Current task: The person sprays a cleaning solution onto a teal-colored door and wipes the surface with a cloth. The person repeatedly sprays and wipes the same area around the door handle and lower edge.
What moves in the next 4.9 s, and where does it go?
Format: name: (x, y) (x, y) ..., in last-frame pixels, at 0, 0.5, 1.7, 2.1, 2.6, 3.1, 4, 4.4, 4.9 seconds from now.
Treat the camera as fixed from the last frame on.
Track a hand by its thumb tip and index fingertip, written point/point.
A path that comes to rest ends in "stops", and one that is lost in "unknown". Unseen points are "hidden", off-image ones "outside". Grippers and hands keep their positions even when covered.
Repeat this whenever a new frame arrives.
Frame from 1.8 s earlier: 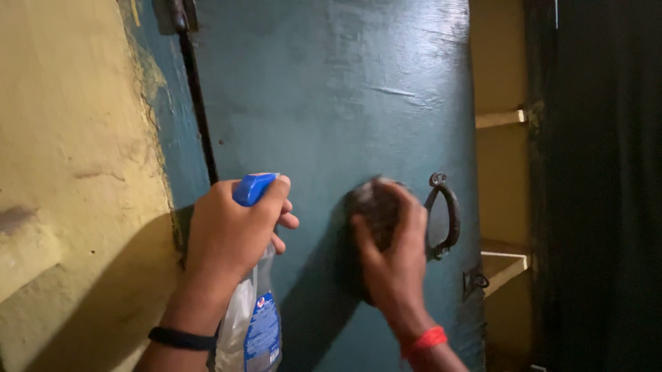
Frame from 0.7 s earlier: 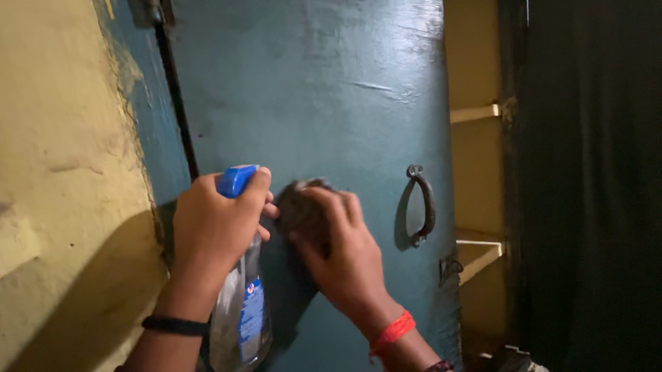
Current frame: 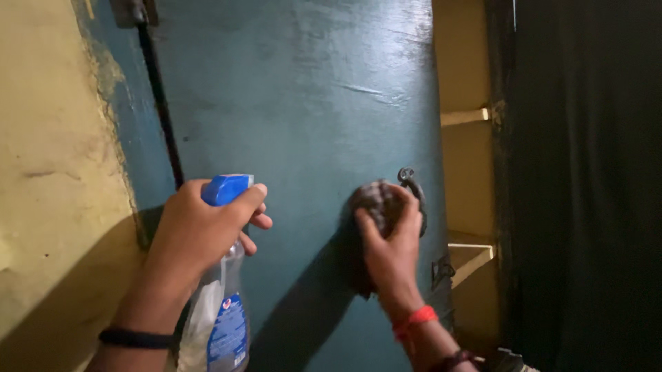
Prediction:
dark checkered cloth: (378, 219) (345, 220) (388, 216) (342, 216) (348, 213) (333, 219) (370, 219) (303, 224) (389, 218)
right hand: (362, 214)/(392, 185) (336, 231)/(354, 190) (373, 215)/(402, 184) (324, 219)/(349, 180) (332, 220)/(357, 180) (318, 223)/(342, 184) (355, 218)/(382, 185) (296, 246)/(305, 204) (374, 215)/(404, 186)

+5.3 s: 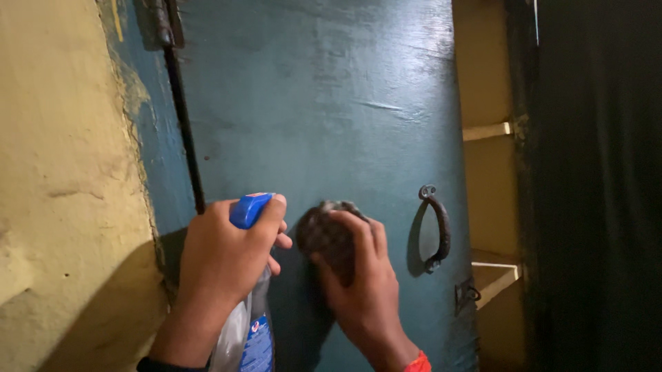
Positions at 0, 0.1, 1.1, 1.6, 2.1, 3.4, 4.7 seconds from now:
dark checkered cloth: (330, 239) (326, 240) (327, 247) (329, 245) (329, 247) (340, 245) (398, 248)
right hand: (323, 259)/(341, 213) (316, 261)/(333, 214) (320, 267)/(330, 220) (321, 269)/(331, 220) (322, 271)/(332, 221) (336, 268)/(344, 224) (386, 241)/(414, 212)

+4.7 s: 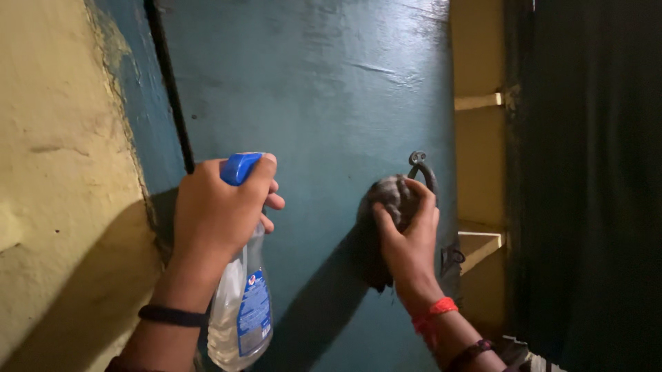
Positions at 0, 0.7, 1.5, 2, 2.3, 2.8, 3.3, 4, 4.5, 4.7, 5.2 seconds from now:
clear spray bottle with blue nozzle: (243, 262) (242, 263) (243, 262) (244, 263) (244, 258) (247, 260) (252, 257) (255, 252) (248, 254) stops
dark checkered cloth: (391, 214) (373, 212) (330, 216) (377, 221) (304, 235) (385, 216) (392, 203) (311, 213) (383, 209) (318, 216) (389, 209)
right hand: (379, 206)/(408, 179) (357, 219)/(381, 177) (328, 243)/(332, 196) (361, 224)/(386, 186) (306, 263)/(300, 217) (370, 217)/(397, 180) (375, 207)/(393, 168) (318, 234)/(319, 189) (370, 209)/(395, 173) (317, 238)/(323, 187) (373, 214)/(398, 173)

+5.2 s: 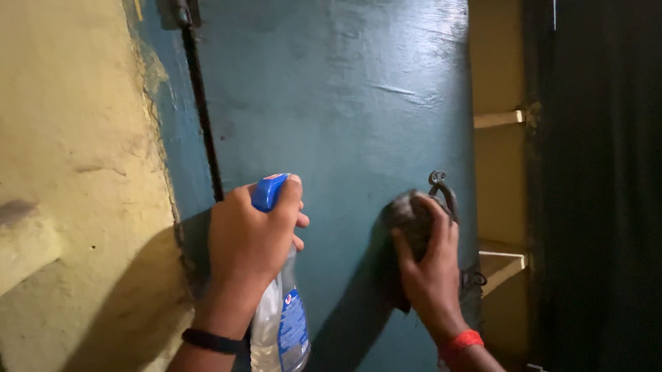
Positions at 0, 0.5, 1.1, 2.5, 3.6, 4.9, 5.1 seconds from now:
clear spray bottle with blue nozzle: (279, 279) (283, 278) (282, 274) (290, 277) (287, 276) (294, 284) (299, 286)
dark checkered cloth: (412, 229) (337, 238) (413, 228) (386, 213) (378, 226) (372, 222) (428, 214)
left hand: (298, 177)/(300, 199) (299, 176)/(300, 204) (301, 172)/(303, 200) (306, 174)/(305, 205) (303, 177)/(303, 207) (313, 182)/(308, 211) (318, 185)/(313, 224)
right hand: (396, 234)/(420, 194) (337, 258)/(338, 213) (401, 234)/(424, 194) (373, 224)/(393, 182) (365, 237)/(383, 193) (370, 237)/(375, 194) (411, 218)/(437, 182)

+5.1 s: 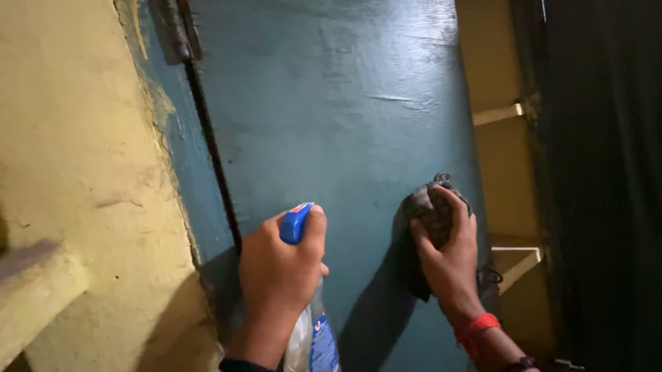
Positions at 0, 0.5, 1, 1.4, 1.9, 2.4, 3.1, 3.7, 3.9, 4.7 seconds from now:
clear spray bottle with blue nozzle: (308, 305) (308, 306) (310, 309) (309, 306) (302, 310) (303, 308) (307, 301) (302, 323) (295, 318) (295, 298)
dark checkered cloth: (432, 221) (352, 246) (431, 226) (354, 239) (417, 236) (370, 237) (416, 226) (398, 227) (412, 233) (396, 262)
left hand: (320, 202)/(318, 240) (323, 204)/(316, 232) (322, 206)/(319, 245) (321, 207)/(313, 232) (317, 208)/(311, 230) (317, 209)/(313, 238) (322, 202)/(313, 223) (326, 237)/(315, 259) (321, 237)/(311, 258) (317, 232)/(302, 257)
right hand: (416, 226)/(439, 188) (348, 273)/(341, 226) (415, 229)/(439, 194) (354, 262)/(355, 213) (401, 238)/(422, 199) (363, 256)/(374, 207) (402, 229)/(422, 191) (380, 240)/(400, 199) (394, 235)/(417, 200) (382, 274)/(392, 230)

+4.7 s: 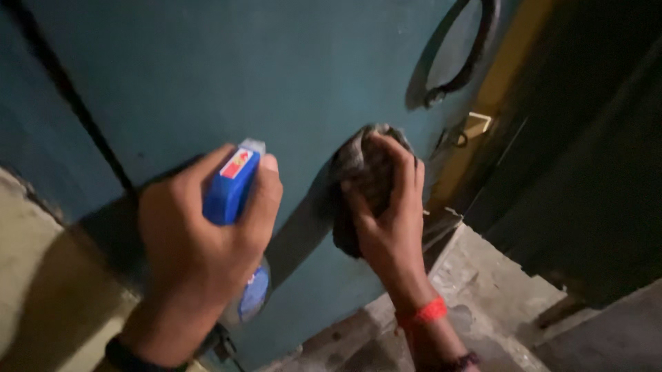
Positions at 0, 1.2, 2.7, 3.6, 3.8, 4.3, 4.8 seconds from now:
clear spray bottle with blue nozzle: (238, 243) (266, 238) (267, 282) (267, 297) (278, 289) (303, 298) (305, 302)
dark checkered cloth: (369, 178) (372, 174) (351, 236) (434, 302) (428, 296) (414, 284) (414, 288)
left hand: (275, 153)/(251, 177) (307, 163)/(291, 181) (324, 216)/(312, 239) (325, 260)/(292, 259) (336, 263)/(310, 251) (358, 277)/(327, 270) (375, 265)/(343, 272)
right hand: (350, 184)/(377, 137) (351, 177)/(382, 135) (343, 231)/(377, 217) (440, 290)/(462, 302) (438, 285)/(459, 298) (420, 274)/(438, 283) (421, 277)/(441, 284)

